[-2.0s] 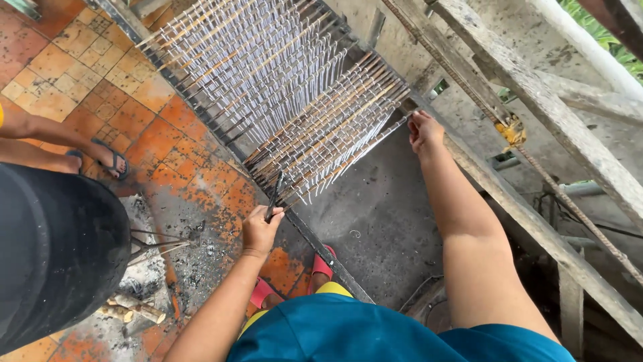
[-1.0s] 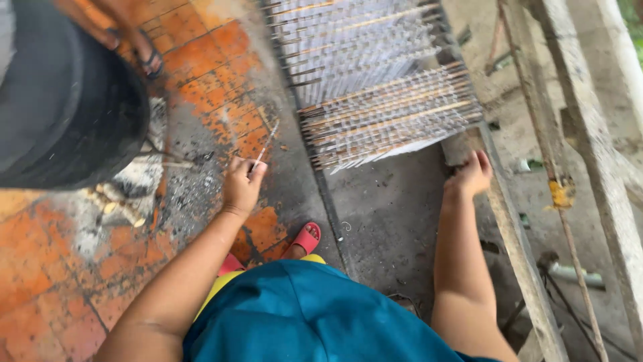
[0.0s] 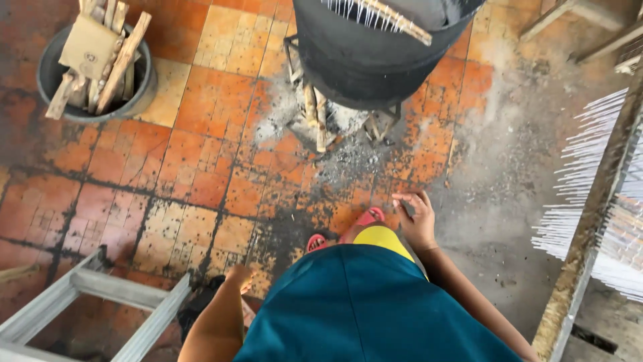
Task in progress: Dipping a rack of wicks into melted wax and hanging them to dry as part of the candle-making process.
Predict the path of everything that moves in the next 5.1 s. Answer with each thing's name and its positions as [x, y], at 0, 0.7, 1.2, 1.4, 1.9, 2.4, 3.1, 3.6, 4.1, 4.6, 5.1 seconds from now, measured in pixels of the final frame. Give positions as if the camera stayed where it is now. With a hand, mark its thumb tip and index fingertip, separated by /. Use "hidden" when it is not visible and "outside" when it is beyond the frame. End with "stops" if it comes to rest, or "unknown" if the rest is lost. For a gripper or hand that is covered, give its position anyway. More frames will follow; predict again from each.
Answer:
steel knife: [308, 160] [290, 28] outside outside outside outside hidden hidden hidden outside outside
wooden stick with white wicks: [380, 10] [380, 10] outside outside outside outside hidden hidden hidden outside outside
left hand: [254, 271]/[248, 273] [286, 40]/[280, 49] outside outside outside outside unknown
right hand: [397, 199]/[395, 194] [353, 60]/[364, 32] [327, 12]/outside [325, 12]/outside [325, 14]/outside [326, 16]/outside [330, 12]/outside [333, 11]/outside outside outside outside

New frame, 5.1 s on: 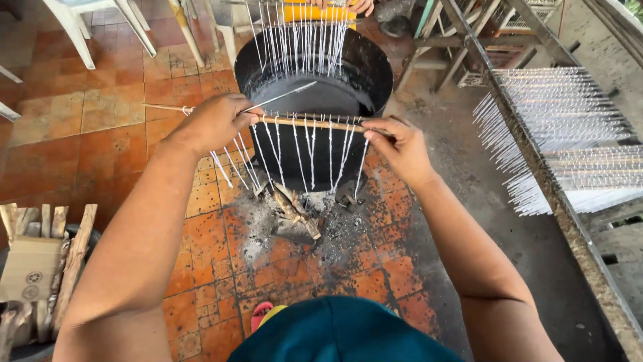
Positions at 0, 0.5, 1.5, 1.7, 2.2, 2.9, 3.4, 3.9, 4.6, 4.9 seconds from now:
steel knife: [276, 98] [216, 109] [281, 169] [292, 174] [295, 173] [303, 193] [269, 222] [280, 196] [239, 166] [246, 152]
wooden stick with white wicks: [273, 120] [215, 131] [231, 123] [239, 120] [242, 111] [238, 96] [226, 96] [218, 107] [228, 111] [234, 123]
left hand: [256, 116]/[255, 116] [193, 129]/[198, 127] [246, 218]/[267, 174] [256, 216]/[279, 175] [254, 218]/[277, 178] [268, 229]/[289, 202] [242, 250]/[261, 221] [250, 235]/[271, 198] [212, 217]/[225, 177] [219, 200]/[232, 160]
right hand: [367, 134]/[364, 122] [322, 153]/[318, 142] [325, 161]/[324, 156] [330, 160]/[329, 155] [337, 156]/[329, 144] [340, 149]/[331, 135] [333, 141]/[333, 142] [326, 148]/[325, 148] [334, 158]/[330, 152] [334, 164]/[331, 159]

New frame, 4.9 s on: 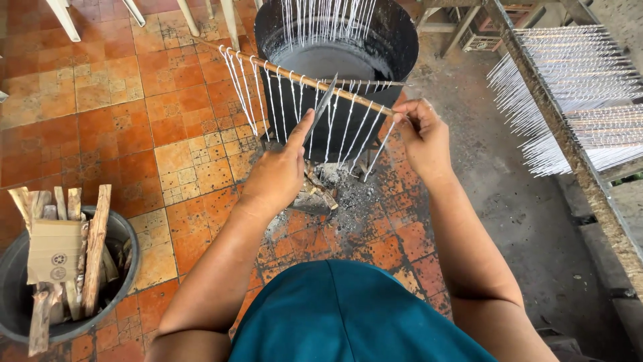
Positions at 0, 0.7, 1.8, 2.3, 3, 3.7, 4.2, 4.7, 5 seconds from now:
steel knife: [323, 105] [323, 125] [286, 140] [299, 148] [286, 119] [295, 120] [223, 114] [233, 113] [254, 113]
wooden stick with white wicks: [296, 77] [303, 79] [293, 75] [299, 79] [308, 95] [307, 111] [319, 106] [323, 112] [324, 110]
left hand: [298, 155]/[307, 114] [297, 172]/[308, 136] [265, 187]/[273, 157] [279, 181]/[289, 154] [260, 176]/[268, 138] [269, 172]/[276, 133] [214, 160]/[211, 120] [225, 156]/[223, 116] [239, 158]/[241, 120]
right hand: [399, 117]/[397, 112] [400, 121]/[399, 116] [407, 118]/[405, 114] [412, 121]/[410, 116] [413, 135]/[412, 129] [409, 146]/[407, 140] [421, 146]/[421, 141] [428, 150]/[427, 146] [429, 150]/[428, 146]

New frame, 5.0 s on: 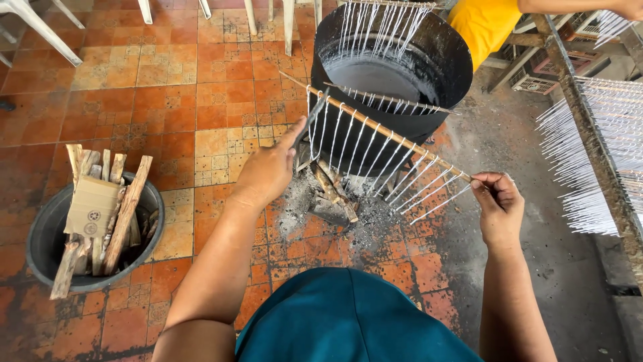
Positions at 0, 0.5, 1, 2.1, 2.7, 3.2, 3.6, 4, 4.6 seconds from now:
steel knife: [311, 116] [302, 126] [298, 170] [221, 33] [352, 69] [499, 115] [584, 124] outside outside
wooden stick with white wicks: [374, 125] [375, 118] [380, 111] [378, 136] [427, 196] [558, 254] [632, 259] outside outside
left hand: [289, 155]/[298, 120] [285, 160]/[289, 128] [277, 200]/[289, 176] [247, 82]/[250, 61] [343, 120]/[352, 121] [485, 164]/[486, 163] [569, 170]/[571, 171] outside outside
right hand: [473, 181]/[473, 178] [479, 178]/[478, 174] [487, 174]/[487, 170] [488, 199]/[489, 195] [552, 295]/[551, 282] outside outside outside outside

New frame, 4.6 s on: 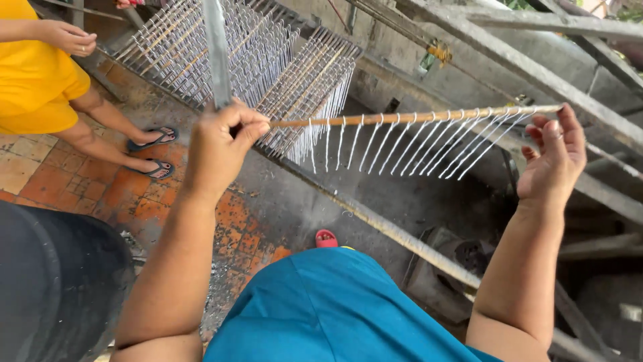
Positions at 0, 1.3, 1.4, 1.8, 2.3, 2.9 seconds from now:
steel knife: [217, 55] [258, 141] [258, 144] [255, 145] [251, 145] hidden
wooden stick with white wicks: [412, 118] [330, 113] stops
left hand: [266, 127]/[262, 124] [286, 168]/[284, 168] [286, 168]/[283, 167] [288, 167]/[282, 166] [288, 166]/[276, 165] [250, 292]/[246, 292]
right hand: [550, 124]/[561, 106] [369, 82]/[373, 57] [369, 82]/[373, 57] [366, 82]/[372, 54] [366, 79]/[380, 51] [346, 100]/[356, 87]

